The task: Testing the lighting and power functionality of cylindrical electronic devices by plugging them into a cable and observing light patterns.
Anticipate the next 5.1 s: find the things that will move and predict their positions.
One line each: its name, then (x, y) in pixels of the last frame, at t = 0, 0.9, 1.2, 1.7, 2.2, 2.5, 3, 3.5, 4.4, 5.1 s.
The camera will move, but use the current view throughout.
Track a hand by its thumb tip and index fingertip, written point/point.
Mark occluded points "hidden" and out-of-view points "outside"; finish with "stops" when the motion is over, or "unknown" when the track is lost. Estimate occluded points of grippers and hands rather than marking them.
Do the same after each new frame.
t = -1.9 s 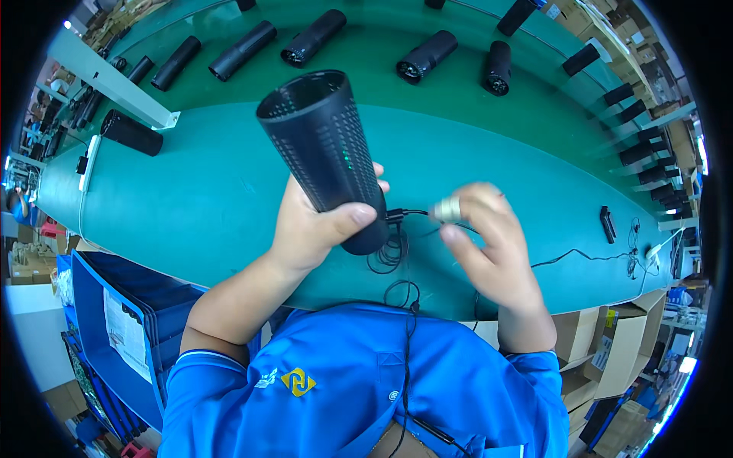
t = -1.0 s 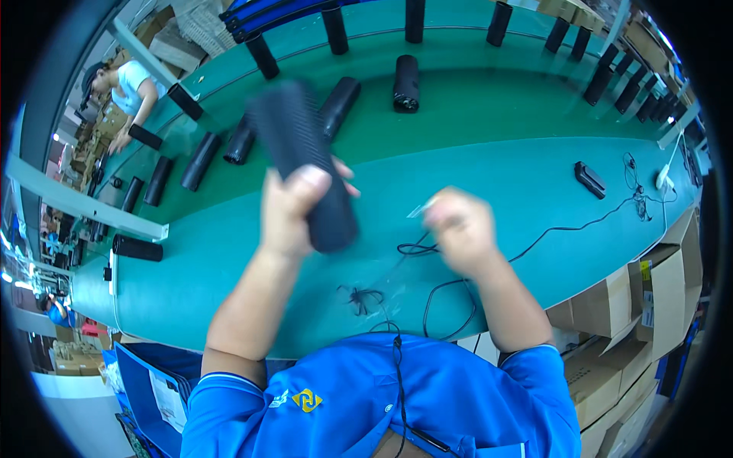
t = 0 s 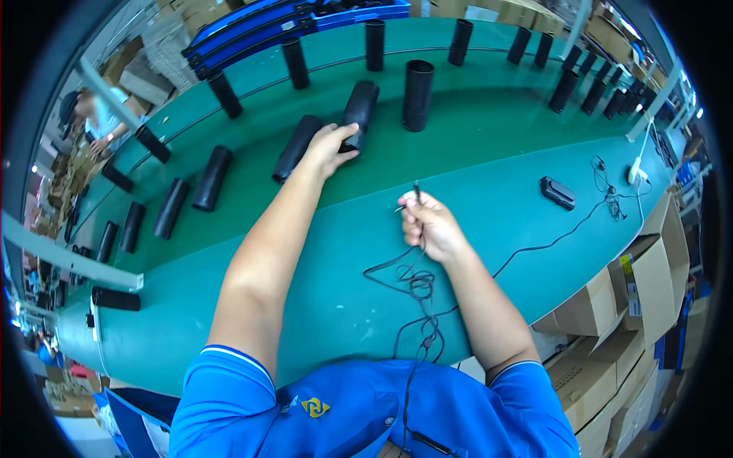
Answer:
black perforated cylindrical device: (359, 114) (195, 279) (209, 300) (221, 257) (234, 266) (254, 272) (275, 260) (341, 327) (344, 362) (327, 361)
black power cables with plugs: (412, 269) (286, 352) (291, 346) (285, 344) (299, 344) (312, 341) (308, 314) (290, 276) (284, 284) (267, 292)
left hand: (362, 120)/(358, 111) (229, 342)/(192, 270) (243, 343)/(191, 285) (220, 319)/(219, 268) (242, 324)/(240, 274) (248, 317)/(261, 271) (282, 320)/(266, 273) (296, 353)/(272, 305) (289, 351)/(275, 323) (284, 354)/(265, 322)
right hand: (410, 200)/(402, 200) (273, 327)/(285, 341) (281, 321)/(282, 328) (278, 325)/(268, 301) (286, 342)/(301, 343) (304, 334)/(314, 331) (306, 322)/(290, 276) (314, 334)/(302, 290) (308, 346)/(288, 303) (309, 348)/(303, 285)

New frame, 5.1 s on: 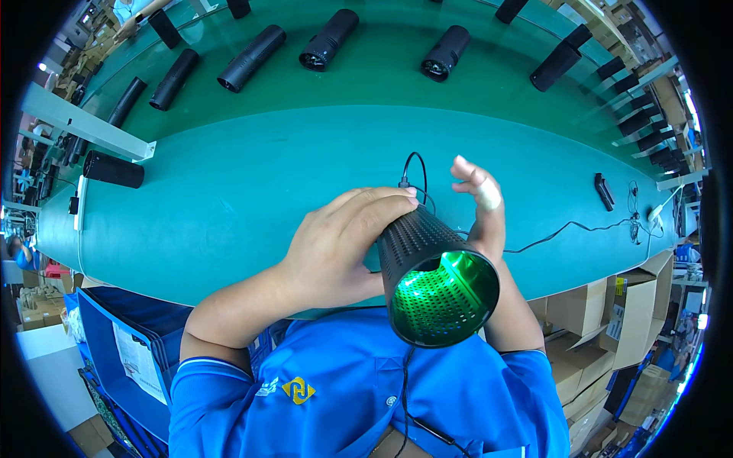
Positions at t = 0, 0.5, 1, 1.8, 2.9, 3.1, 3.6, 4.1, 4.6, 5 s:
black perforated cylindrical device: (433, 273) (431, 279) (386, 186) (159, 288) hidden hidden hidden hidden hidden hidden
black perforated cylindrical device: (444, 53) (444, 53) (444, 53) (444, 53) (444, 53) (444, 53) (458, 47) (373, 42) (268, 150) (251, 166)
black power cables with plugs: (416, 169) (413, 204) (436, 267) (267, 312) (415, 229) (414, 214) (401, 199) (405, 219) (366, 243) (354, 245)
left hand: (397, 256)/(414, 204) (390, 276)/(413, 218) (408, 221)/(404, 175) (174, 329)/(158, 258) (112, 357)/(100, 352) (83, 268)/(71, 258) (457, 56)/(438, 40) (335, 64)/(372, 69) (268, 183)/(301, 135) (291, 224)/(288, 145)
right hand: (444, 250)/(465, 173) (426, 208)/(412, 186) (426, 229)/(429, 231) (266, 309)/(268, 299) (451, 142)/(436, 134) (454, 127)/(441, 127) (447, 127)/(438, 131) (432, 133)/(423, 143) (368, 197)/(365, 218) (352, 211)/(360, 228)

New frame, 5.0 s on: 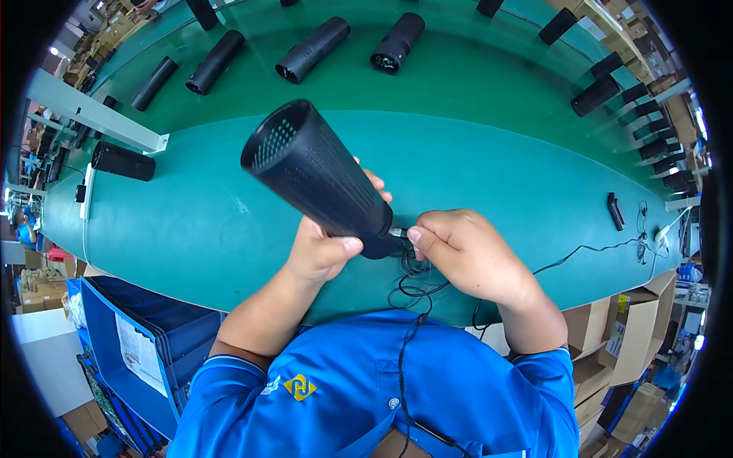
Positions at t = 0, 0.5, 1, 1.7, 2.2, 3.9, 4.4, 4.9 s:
black perforated cylindrical device: (321, 177) (317, 168) (328, 174) (329, 178) (340, 156) (424, 269) (424, 287) (422, 278)
black power cables with plugs: (415, 267) (419, 248) (409, 256) (401, 267) (403, 242) (400, 176) (403, 177) (392, 171)
left hand: (356, 244)/(351, 154) (341, 212)/(350, 160) (346, 209)/(362, 171) (350, 224)/(363, 178) (369, 211)/(345, 158) (403, 253)/(398, 212) (404, 260)/(402, 230) (396, 250)/(388, 214)
right hand: (416, 233)/(420, 249) (424, 229)/(411, 211) (408, 236)/(402, 196) (388, 255)/(405, 265) (439, 201)/(437, 173) (390, 250)/(401, 197) (392, 242)/(404, 204) (395, 247)/(406, 194)

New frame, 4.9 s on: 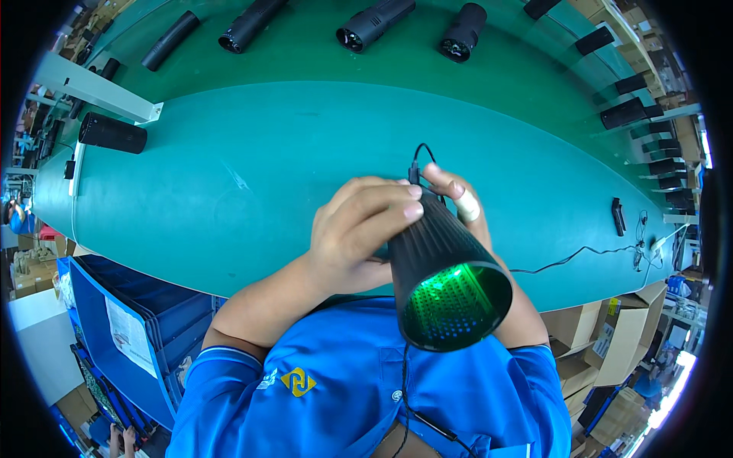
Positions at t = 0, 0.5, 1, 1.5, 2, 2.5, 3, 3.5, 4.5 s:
black perforated cylindrical device: (444, 275) (407, 309) (464, 335) (466, 320) (377, 173) (435, 172) (523, 143) (576, 126) (577, 62)
black perforated cylindrical device: (463, 32) (463, 32) (463, 32) (463, 32) (463, 32) (463, 32) (463, 32) (463, 32) (554, 50)
black power cables with plugs: (421, 156) (450, 189) (464, 212) (455, 195) (477, 220) (450, 278) (497, 241) (525, 221) (533, 220)
left hand: (417, 242)/(420, 205) (414, 280)/(416, 235) (433, 315)/(464, 279) (435, 297)/(449, 267) (412, 277)/(399, 160) (443, 248)/(433, 131) (537, 177)/(527, 122) (587, 133)/(573, 110) (484, 34)/(490, 47)
right hand: (413, 237)/(436, 183) (435, 234)/(420, 242) (434, 253)/(421, 227) (427, 244)/(414, 194) (441, 269)/(412, 232) (468, 266)/(468, 252) (515, 215)/(515, 215) (577, 193)/(570, 195) (563, 173)/(548, 177)

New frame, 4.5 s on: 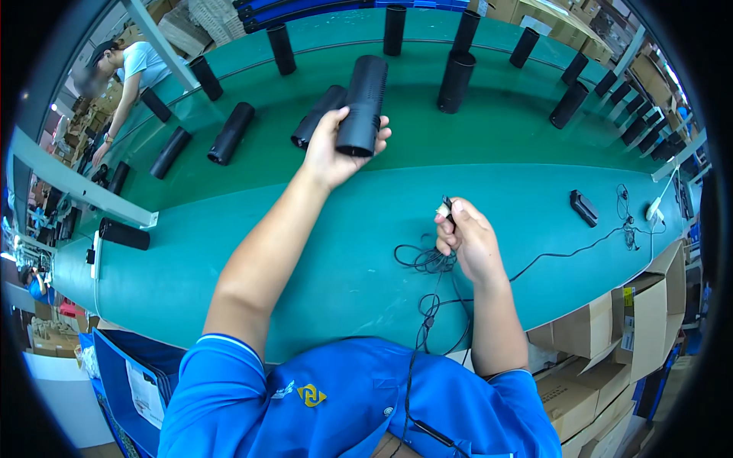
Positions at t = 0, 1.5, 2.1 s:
black perforated cylindrical device: (362, 105) (249, 222) (252, 235)
black power cables with plugs: (433, 254) (322, 291) (323, 302)
left hand: (348, 111)/(369, 115) (234, 259)/(263, 217) (252, 291)/(261, 234)
right hand: (453, 199)/(437, 210) (313, 281)/(301, 233) (312, 305)/(321, 310)

